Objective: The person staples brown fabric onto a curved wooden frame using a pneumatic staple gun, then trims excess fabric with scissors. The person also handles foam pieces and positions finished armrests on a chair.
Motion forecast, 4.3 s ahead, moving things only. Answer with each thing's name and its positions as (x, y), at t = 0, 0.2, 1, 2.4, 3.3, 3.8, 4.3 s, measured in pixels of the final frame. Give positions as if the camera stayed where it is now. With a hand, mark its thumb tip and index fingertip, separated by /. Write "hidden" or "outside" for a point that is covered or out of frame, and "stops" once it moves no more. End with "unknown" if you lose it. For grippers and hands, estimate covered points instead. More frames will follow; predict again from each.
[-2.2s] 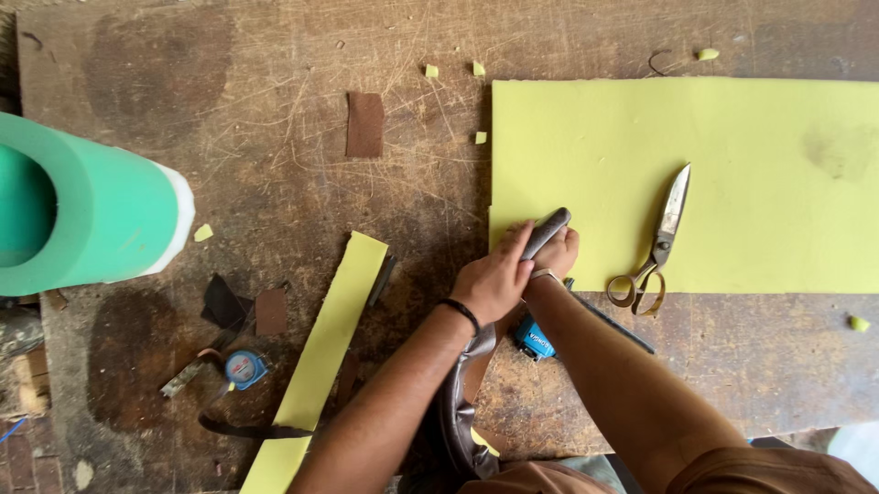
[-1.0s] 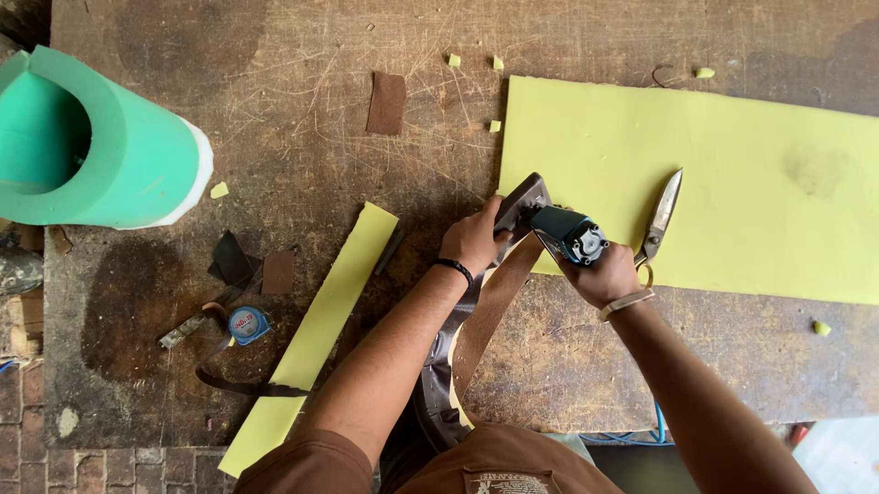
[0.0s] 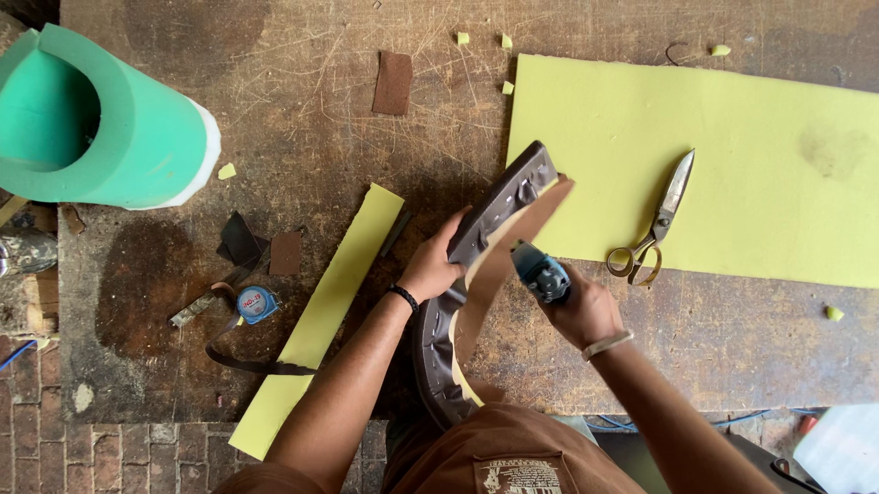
blue pneumatic staple gun: (544, 276) (541, 293) (556, 299) (486, 276) (555, 301) (550, 326) (550, 326)
curved wooden frame with brown fabric: (467, 268) (465, 259) (468, 257) (449, 260) (454, 255) (405, 234) (440, 277)
left hand: (465, 267)/(466, 205) (476, 248)/(466, 194) (453, 272)/(435, 239) (452, 311)/(411, 246) (436, 288)/(431, 276) (432, 285)/(426, 270) (555, 369)/(551, 342)
right hand: (540, 294)/(549, 270) (530, 307)/(541, 280) (480, 225)/(480, 230) (490, 303)/(504, 293) (551, 340)/(558, 294) (592, 301)/(546, 298) (539, 233)/(530, 216)

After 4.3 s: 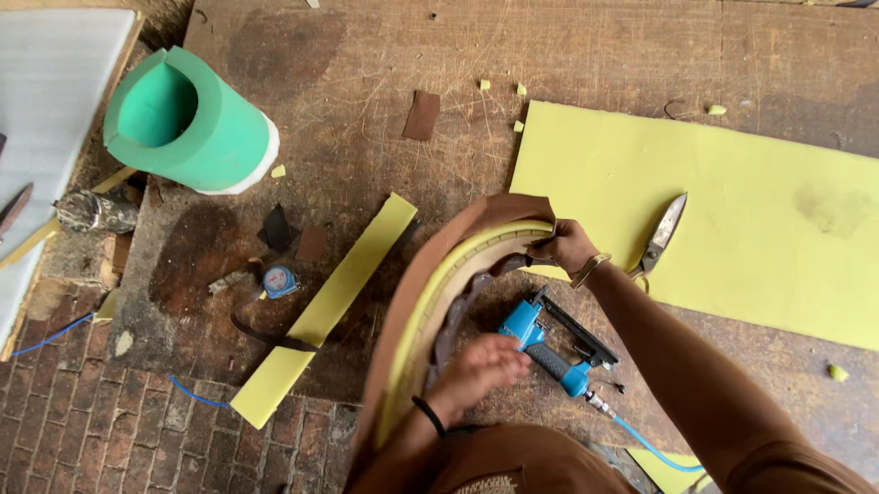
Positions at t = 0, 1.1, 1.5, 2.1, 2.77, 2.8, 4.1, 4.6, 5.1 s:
blue pneumatic staple gun: (549, 343) (549, 343) (549, 343) (549, 343) (549, 343) (541, 343) (536, 302) (544, 339) (520, 281)
curved wooden frame with brown fabric: (437, 281) (451, 268) (445, 278) (445, 304) (426, 301) (426, 301) (419, 330) (428, 361) (417, 321)
left hand: (519, 363)/(522, 343) (523, 199)/(529, 216) (537, 218)/(528, 226) (515, 226)/(505, 212) (512, 212)/(497, 189) (512, 212)/(498, 187) (514, 227)/(495, 198) (509, 230)/(498, 208) (501, 241)/(490, 212)
right hand: (531, 252)/(524, 236) (531, 209)/(533, 211) (518, 228)/(509, 250) (518, 238)/(507, 245) (536, 373)/(548, 340) (542, 369)/(548, 338) (531, 325)/(544, 290) (532, 372)/(547, 324) (523, 307)/(533, 269)

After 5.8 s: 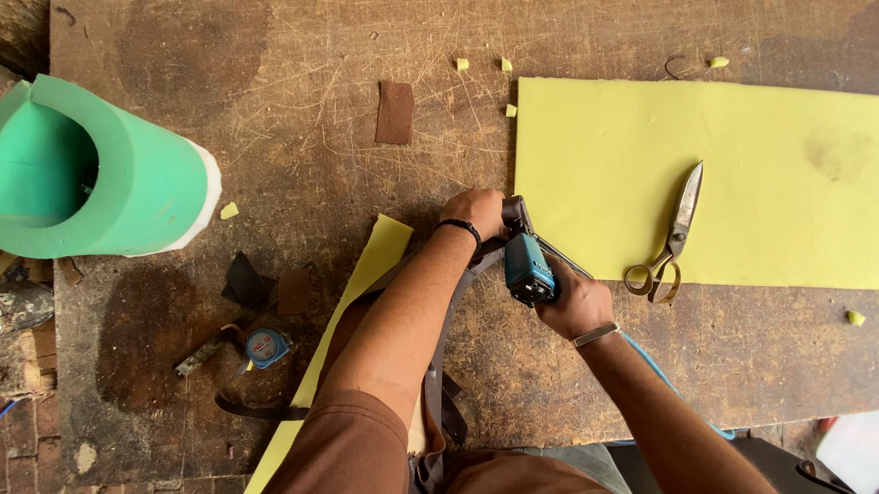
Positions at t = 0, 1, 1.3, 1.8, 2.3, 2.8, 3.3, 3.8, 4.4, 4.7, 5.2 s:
blue pneumatic staple gun: (532, 268) (542, 282) (537, 269) (554, 295) (565, 339) stops
curved wooden frame with brown fabric: (435, 343) (441, 347) (438, 342) (441, 343) (448, 394) (456, 402) (469, 353) (502, 255) (507, 269) (496, 265) (484, 264)
left hand: (498, 231)/(494, 218) (519, 246)/(494, 217) (503, 238)/(495, 216) (520, 249)/(492, 219) (525, 248)/(502, 224) (514, 239)/(500, 226) (584, 194)/(572, 170) (414, 304)/(376, 280) (410, 362)/(400, 337) (419, 350)/(413, 331) (407, 345)/(400, 328)
right hand: (545, 300)/(547, 255) (562, 313)/(562, 269) (548, 293)/(549, 253) (562, 323)/(569, 279) (541, 276)/(539, 272) (539, 246)/(527, 250) (632, 317)/(623, 328) (602, 318)/(593, 311) (447, 372)/(396, 356) (392, 356)/(386, 351) (416, 341)/(422, 352)

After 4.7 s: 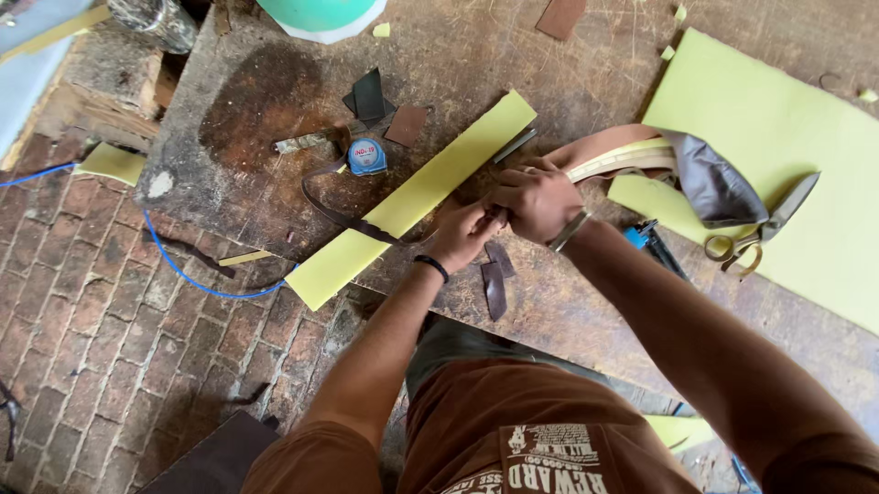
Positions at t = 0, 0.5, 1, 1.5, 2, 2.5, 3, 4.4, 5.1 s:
blue pneumatic staple gun: (646, 243) (646, 243) (646, 243) (646, 243) (646, 243) (621, 255) (520, 224) (688, 306) (688, 306)
curved wooden frame with brown fabric: (625, 154) (624, 139) (626, 138) (624, 114) (644, 152) (637, 138) (636, 130) (620, 199) (628, 192)
left hand: (500, 222)/(500, 205) (497, 206)/(504, 182) (487, 177)/(497, 159) (475, 185)/(471, 146) (506, 209)/(503, 184) (498, 205)/(483, 175) (498, 208)/(487, 176) (600, 246)/(597, 188) (713, 209)/(724, 208)
right hand: (489, 200)/(485, 194) (523, 189)/(508, 217) (510, 170)/(499, 191) (503, 192)/(494, 197) (518, 234)/(519, 235) (608, 282)/(652, 255) (516, 253)/(534, 256) (651, 175)/(634, 184) (667, 173)/(648, 190)

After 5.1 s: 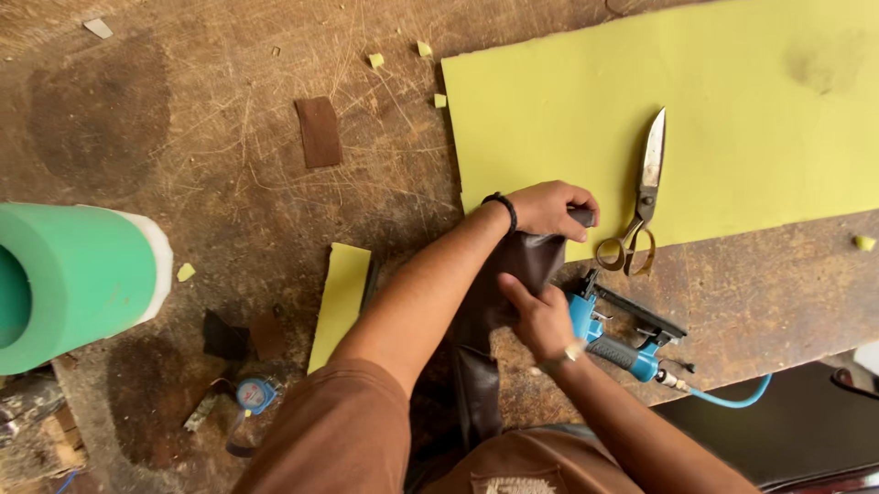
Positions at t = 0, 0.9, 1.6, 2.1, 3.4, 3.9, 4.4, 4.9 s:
blue pneumatic staple gun: (615, 333) (615, 333) (525, 283) (517, 275) (578, 323) (578, 323) (535, 272) (514, 266)
curved wooden frame with brown fabric: (492, 295) (474, 311) (457, 306) (459, 312) (472, 312) (444, 303) (455, 313) (452, 313)
left hand: (584, 247)/(597, 231) (492, 266)/(478, 241) (471, 258)/(445, 240) (478, 264)/(446, 253) (501, 240)/(496, 211) (473, 237)/(468, 205) (482, 241)/(469, 216) (477, 238)/(465, 215)
right hand: (507, 279)/(503, 298) (533, 313)/(533, 301) (531, 317)/(546, 291) (528, 308)/(541, 285) (541, 211)/(521, 212) (554, 368)/(575, 316) (534, 300)/(545, 266) (528, 295)/(533, 258)

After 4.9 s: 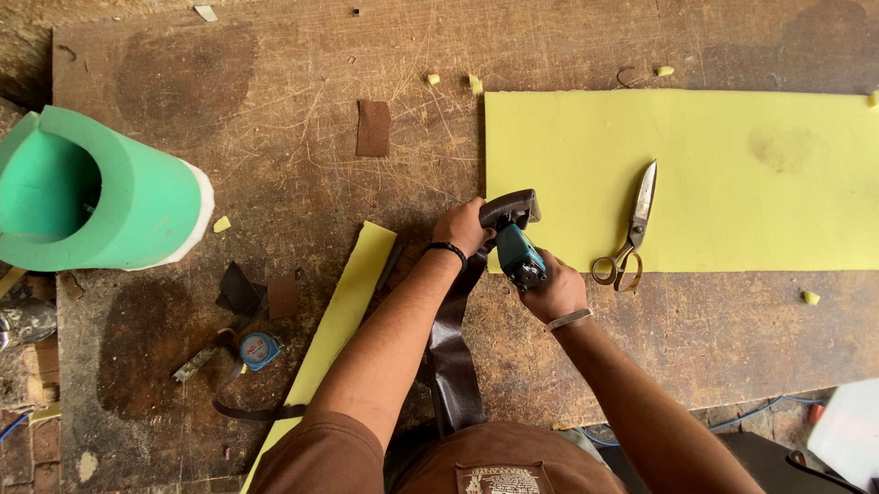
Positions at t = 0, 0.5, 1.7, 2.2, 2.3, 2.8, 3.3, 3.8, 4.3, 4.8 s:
blue pneumatic staple gun: (521, 257) (509, 256) (556, 308) (556, 308) (556, 308) (556, 308) (556, 308) (486, 284) (469, 291) (514, 295)
curved wooden frame with brown fabric: (457, 295) (449, 294) (465, 288) (470, 284) (461, 285) (464, 267) (437, 300) (437, 318) stops
left hand: (491, 230)/(483, 210) (485, 254)/(472, 216) (490, 239)/(479, 223) (483, 235)/(490, 204) (485, 235)/(489, 204) (467, 275)/(441, 246) (443, 282)/(428, 254) (443, 287)/(424, 259) (446, 297)/(421, 273) (446, 310)/(419, 277)
right hand: (530, 284)/(537, 253) (517, 281)/(524, 252) (497, 304)/(496, 292) (489, 267)/(490, 284) (480, 265)/(488, 281) (469, 258)/(466, 263) (534, 346)/(556, 298) (490, 306)/(501, 280) (475, 310)/(477, 271) (520, 320)/(541, 312)

